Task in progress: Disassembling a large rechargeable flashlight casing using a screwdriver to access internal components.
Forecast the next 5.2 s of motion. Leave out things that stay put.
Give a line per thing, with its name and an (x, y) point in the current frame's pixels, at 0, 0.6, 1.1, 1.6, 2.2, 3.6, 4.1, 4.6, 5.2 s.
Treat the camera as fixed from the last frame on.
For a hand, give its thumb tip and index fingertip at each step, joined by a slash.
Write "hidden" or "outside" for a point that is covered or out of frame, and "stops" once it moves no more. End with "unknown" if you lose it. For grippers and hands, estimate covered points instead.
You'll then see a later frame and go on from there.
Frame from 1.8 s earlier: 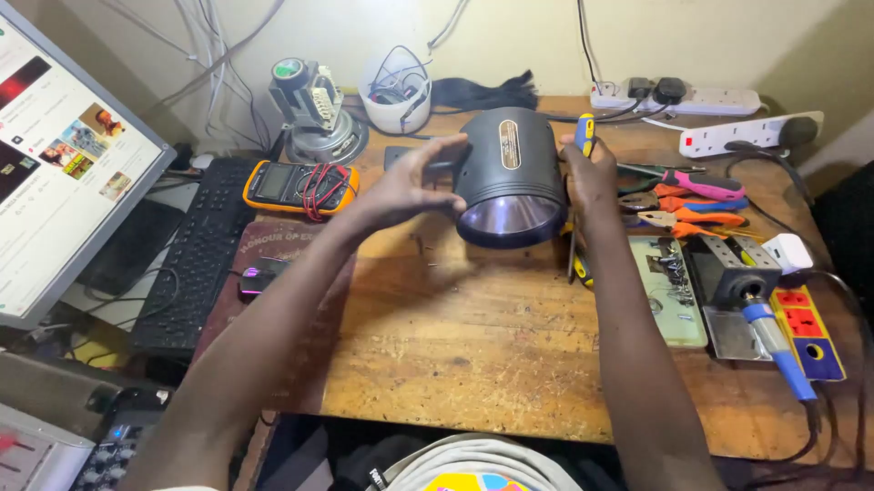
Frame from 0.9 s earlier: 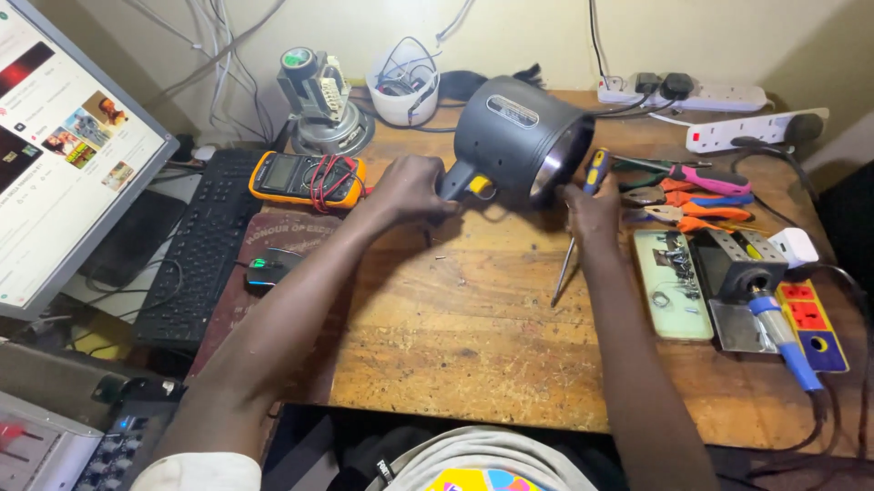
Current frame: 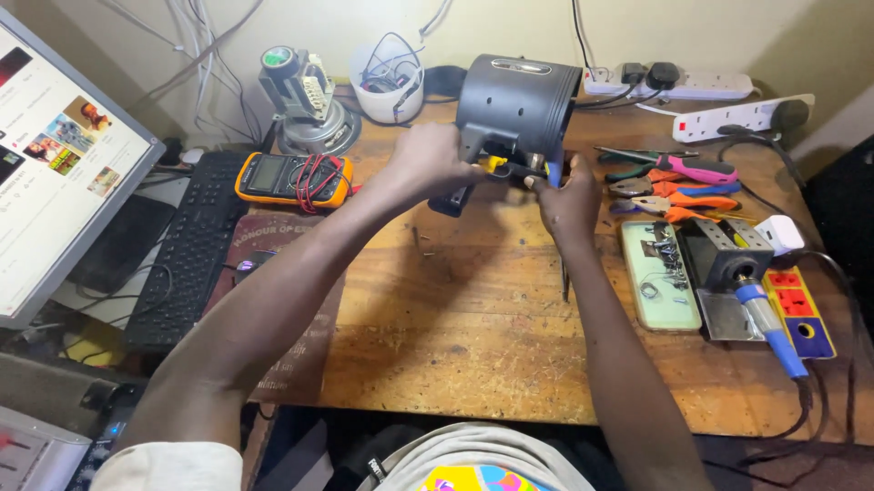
black flashlight body with reflector: (512, 147) (524, 137) (527, 127) (531, 123) (531, 126) (509, 147) stops
dark grey flashlight casing half: (516, 98) (537, 68) (544, 52) (549, 52) (533, 68) (500, 92) stops
blue and yellow screwdriver: (557, 198) (561, 186) (559, 178) (558, 174) (552, 175) outside outside outside outside
left hand: (480, 172)/(451, 166) (482, 98)/(462, 101) (479, 60)/(471, 34) (501, 48)/(475, 25) (501, 68)/(469, 77) (468, 131)/(452, 115) (465, 135)/(464, 127) stops
right hand: (531, 182)/(556, 175) (530, 175)/(552, 169) (529, 177)/(554, 161) (530, 174)/(553, 157) (527, 181)/(551, 158) outside outside outside outside

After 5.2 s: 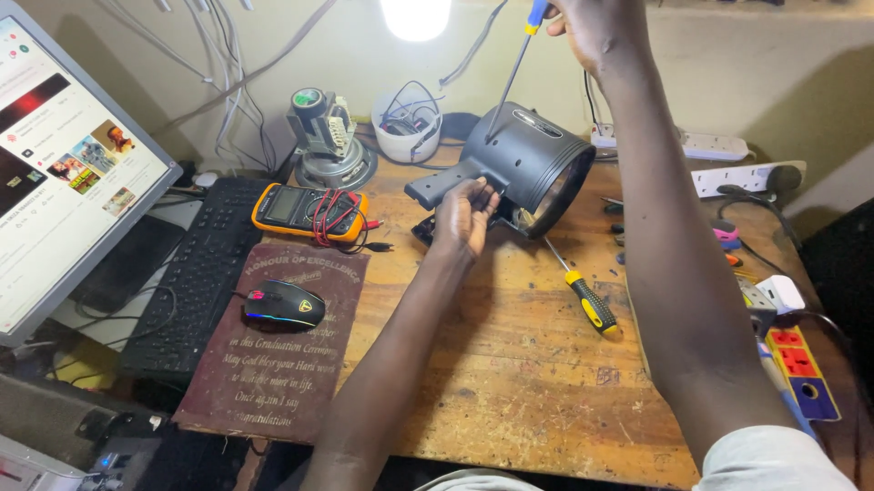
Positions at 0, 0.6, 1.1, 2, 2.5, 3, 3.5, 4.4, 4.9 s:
dark grey flashlight casing half: (526, 153) (526, 153) (528, 151) (524, 156) (507, 180) (507, 180) (516, 170) (511, 157) (509, 154)
blue and yellow screwdriver: (529, 38) (516, 55) (517, 59) (543, 32) (491, 151) (507, 148) (612, 184) (591, 209) (592, 235)
small metal screw: hidden hidden hidden (495, 157) (469, 245) (434, 293) (440, 294) (449, 296) (449, 296)
left hand: (486, 181)/(484, 179) (483, 181)/(482, 178) (482, 181)/(482, 176) (482, 186)/(483, 186) (462, 236)/(486, 241) (432, 285)/(437, 274) (470, 227)/(450, 198) (451, 212)/(453, 188) (439, 196)/(452, 168)
right hand: (548, 0)/outside (526, 8)/(529, 8) (532, 9)/outside (580, 23)/(572, 18) (501, 98)/(501, 63) (524, 104)/(526, 66) (599, 114)/(596, 107) (571, 190)/(578, 181) (561, 222)/(573, 206)

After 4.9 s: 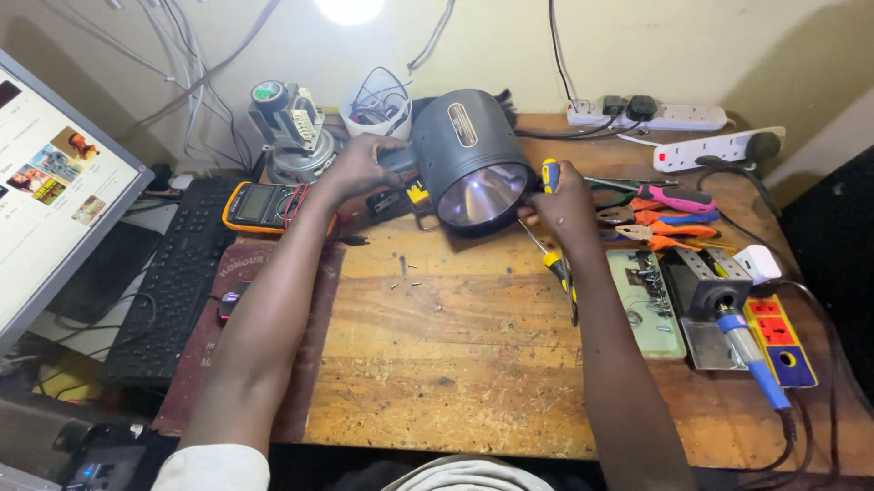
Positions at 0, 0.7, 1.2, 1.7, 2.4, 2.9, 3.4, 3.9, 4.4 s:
black flashlight body with reflector: (475, 184) (452, 191) (443, 197) (453, 204) (441, 215) (458, 218) stops
dark grey flashlight casing half: (464, 134) (458, 140) (462, 150) (467, 154) (457, 165) (477, 181) stops
blue and yellow screwdriver: (556, 211) (566, 128) (497, 60) (499, 59) (450, 115) (464, 119) (476, 120) (488, 120) (490, 121)
left hand: (399, 182)/(412, 152) (425, 165)/(433, 88) (437, 199)/(482, 112) (450, 192)/(478, 149) (453, 183)/(466, 135) (487, 138)/(463, 152) (505, 146)/(487, 152) (508, 147)/(500, 151) (498, 140)/(498, 137)
right hand: (523, 201)/(535, 183) (560, 49)/(562, 49) outside outside (450, 45)/(413, 37) (419, 63)/(417, 44) (467, 44)/(444, 48) (496, 35)/(458, 38) (508, 51)/(461, 42)

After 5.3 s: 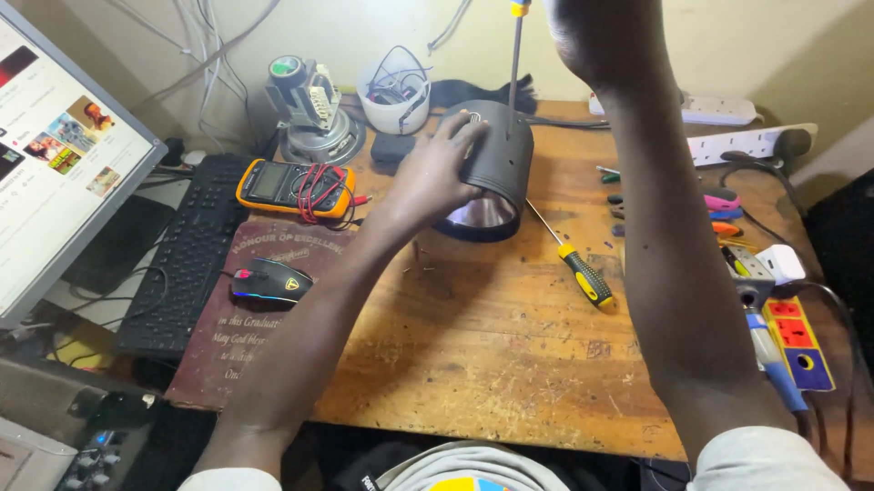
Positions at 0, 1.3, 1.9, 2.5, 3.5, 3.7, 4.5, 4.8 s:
black flashlight body with reflector: (481, 205) (454, 191) (456, 187) (451, 199) (479, 185) stops
dark grey flashlight casing half: (492, 150) (453, 98) (424, 98) (425, 128) (409, 135) (411, 141) (411, 147) (405, 173)
blue and yellow screwdriver: (519, 20) (550, 231) (526, 131) (517, 188) (509, 185) (514, 187) (498, 57) (469, 67)
left hand: (482, 195)/(485, 125) (400, 116)/(406, 89) (374, 116)/(387, 92) (387, 193)/(356, 161) (412, 142)/(446, 150) (437, 151)/(450, 158) (453, 168)/(454, 163) (447, 199)/(446, 204)
right hand: (560, 16)/outside (514, 163)/(508, 157) (510, 134)/(507, 128) (472, 134)/(471, 131) (467, 134)/(475, 135) (470, 137)/(478, 138) outside outside

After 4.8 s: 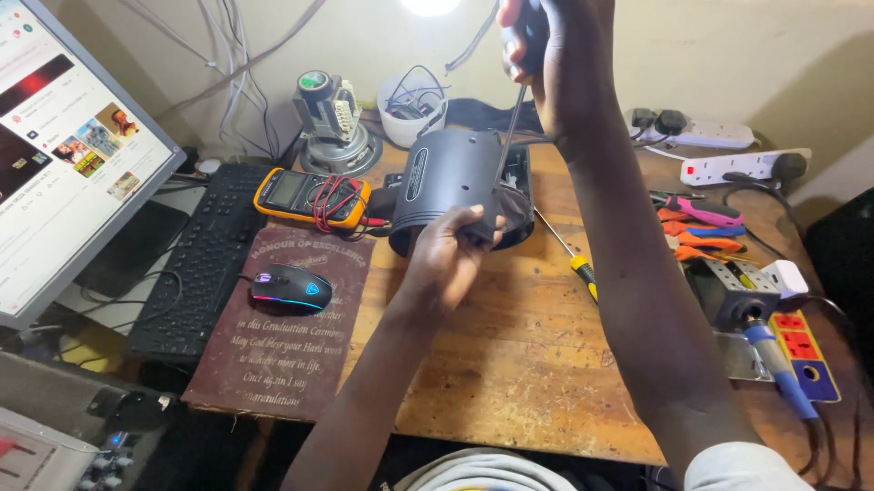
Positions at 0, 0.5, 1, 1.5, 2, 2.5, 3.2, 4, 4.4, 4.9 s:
dark grey flashlight casing half: (448, 181) (443, 197) (419, 157) (406, 141) (401, 141) (407, 143) (410, 146) (398, 136) (410, 150) (394, 145)
blue and yellow screwdriver: (523, 85) (452, 107) (526, 208) (454, 217) (446, 220) (448, 219) (463, 226) (456, 230) (458, 234) (466, 229)
left hand: (480, 209)/(478, 213) (475, 243)/(475, 246) (405, 177)/(437, 173) (373, 145)/(408, 145) (371, 150)/(399, 154) (379, 150)/(397, 146) (392, 144)/(397, 148) (377, 141)/(394, 155) (393, 155)/(407, 167) (367, 154)/(375, 160)
right hand: outside/(514, 20) (421, 6)/(429, 53) (529, 142)/(525, 139) (459, 169)/(447, 155) (465, 166)/(449, 157) (491, 165)/(475, 154) (486, 165)/(470, 156) (475, 163)/(460, 159) (490, 170)/(475, 165) (485, 164)/(473, 159)

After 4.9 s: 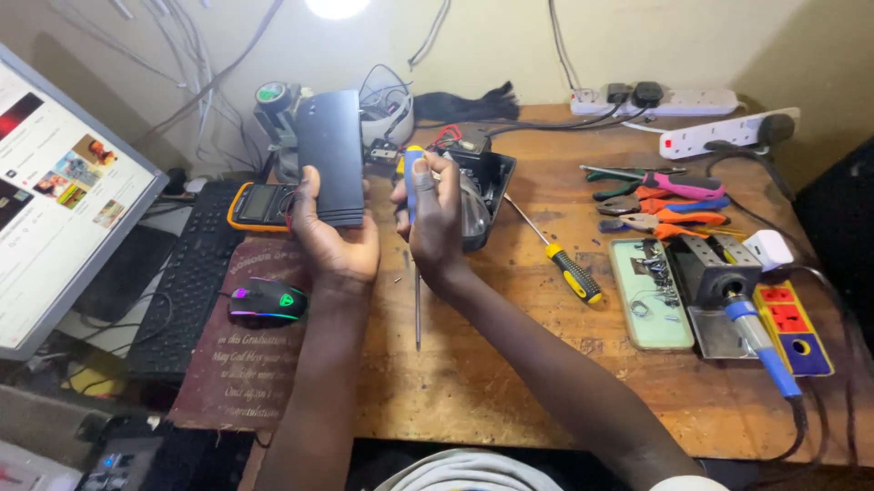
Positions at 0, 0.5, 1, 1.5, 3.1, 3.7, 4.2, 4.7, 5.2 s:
dark grey flashlight casing half: (330, 154) (333, 153) (327, 164) (353, 184) (369, 201) (349, 206) (348, 213) (321, 223) (401, 244)
blue and yellow screwdriver: (414, 232) (411, 238) (413, 240) (421, 216) (415, 61) (388, 116) (411, 53) (441, 175) (495, 242)
left hand: (301, 166)/(315, 171) (311, 163)/(328, 166) (308, 172)/(321, 176) (334, 191)/(344, 193) (381, 227)/(379, 203) (364, 228)/(365, 215) (362, 234)/(358, 215) (354, 260)/(344, 252) (379, 305)/(387, 288)
right hand: (424, 165)/(416, 161) (421, 170)/(411, 169) (419, 174)/(411, 168) (437, 148)/(430, 145) outside/(433, 36) (385, 44)/(363, 19) outside (424, 168)/(421, 170) (452, 230)/(455, 194)

